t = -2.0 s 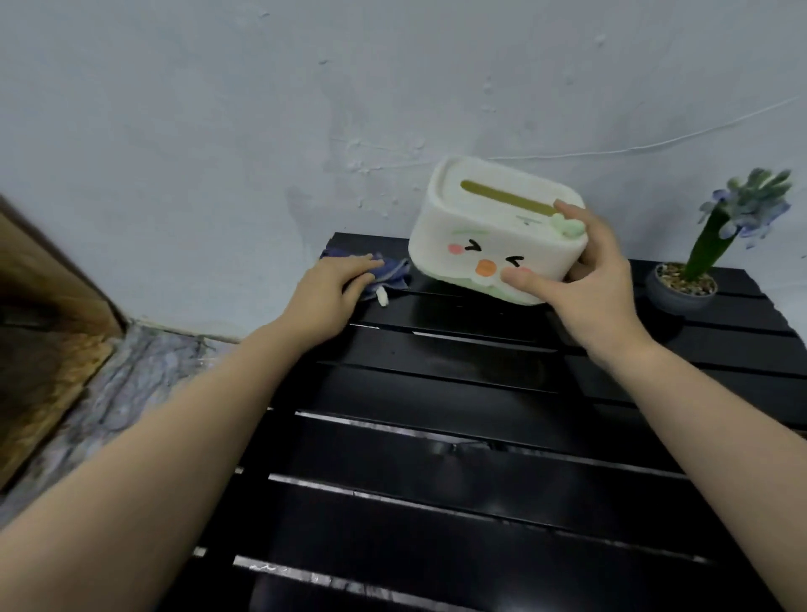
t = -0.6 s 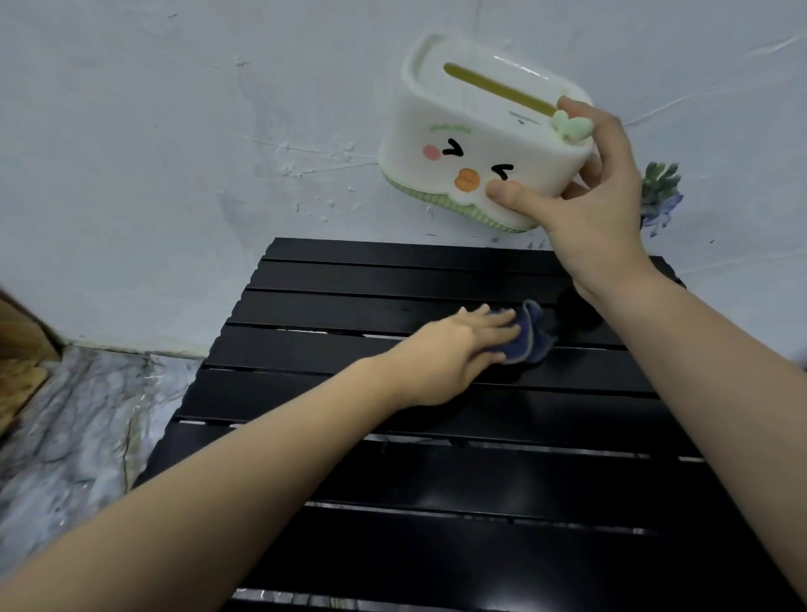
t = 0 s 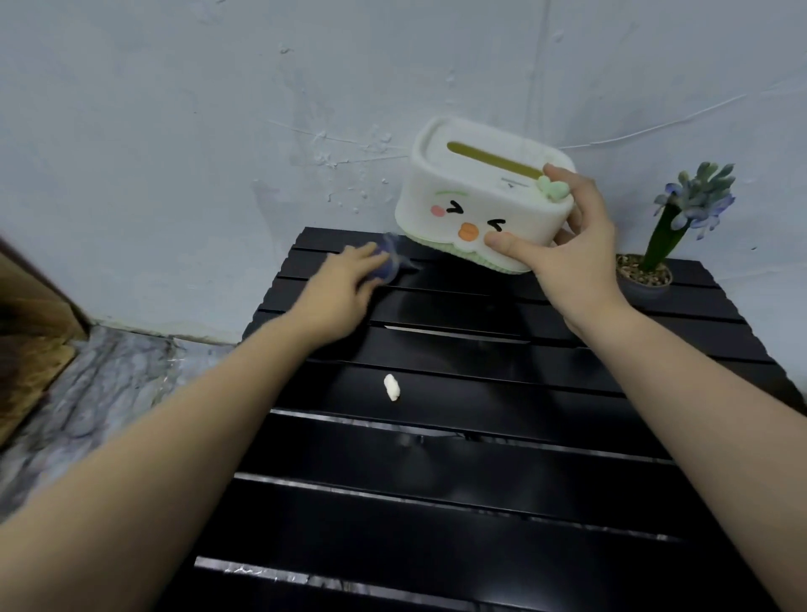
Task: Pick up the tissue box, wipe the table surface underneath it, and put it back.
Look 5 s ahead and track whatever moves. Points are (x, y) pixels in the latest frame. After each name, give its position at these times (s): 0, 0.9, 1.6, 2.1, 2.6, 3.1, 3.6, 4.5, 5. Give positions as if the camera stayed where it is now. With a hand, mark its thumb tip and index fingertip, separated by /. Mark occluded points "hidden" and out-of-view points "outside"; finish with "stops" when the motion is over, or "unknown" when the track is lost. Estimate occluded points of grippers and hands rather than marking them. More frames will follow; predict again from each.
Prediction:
white tissue box with cartoon face: (483, 196) (451, 247) stops
blue cleaning cloth: (383, 261) (330, 264) (317, 358) (349, 349) (678, 454) outside (686, 379) outside outside
left hand: (372, 285)/(384, 262) (343, 267)/(341, 251) (310, 378)/(323, 339) (342, 371)/(327, 323) (695, 484)/(669, 409) outside (737, 343)/(671, 402) outside outside
right hand: (491, 240)/(543, 173) (451, 287)/(526, 218) (451, 457)/(498, 376) outside outside outside outside outside outside

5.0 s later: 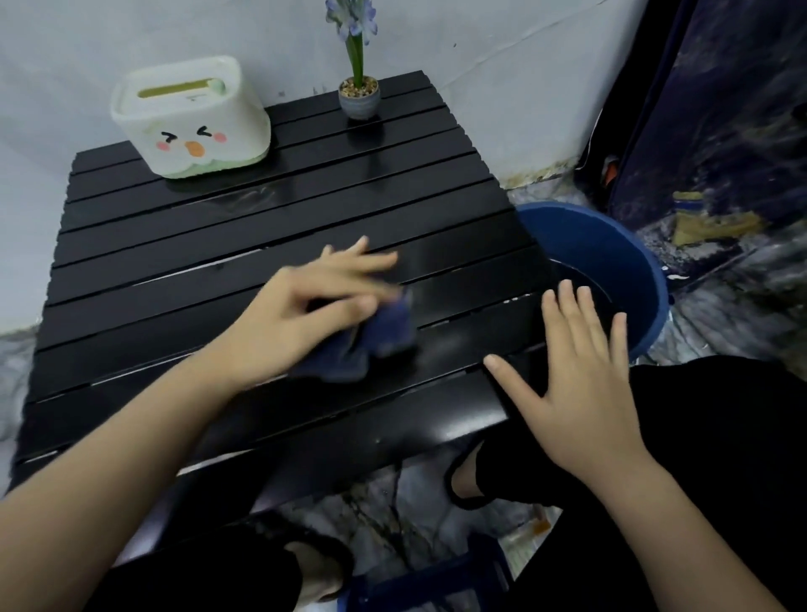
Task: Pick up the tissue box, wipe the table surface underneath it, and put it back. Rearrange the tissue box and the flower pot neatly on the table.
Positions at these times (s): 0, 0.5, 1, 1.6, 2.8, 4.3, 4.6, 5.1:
white tissue box with cartoon face: (192, 117) (192, 117) (192, 117) (192, 117) (187, 117) (178, 197) stops
blue cleaning cloth: (357, 336) (457, 350) (584, 271) (193, 316) (84, 398) stops
small gray pot with purple flower: (359, 98) (359, 98) (359, 98) (359, 98) (359, 98) (359, 98) (360, 99) (342, 107)
left hand: (373, 302)/(394, 287) (456, 370)/(461, 302) (580, 275)/(565, 256) (195, 317)/(200, 311) (169, 152)/(71, 73) (240, 158)/(235, 132) (328, 186)/(337, 173) (348, 212)/(343, 184)
right hand: (492, 356)/(550, 293) (515, 379)/(594, 324) (515, 376)/(593, 325) (332, 401)/(375, 313) (220, 157)/(221, 69) (324, 109)/(321, 85) (345, 118)/(340, 88) (318, 117)/(315, 91)

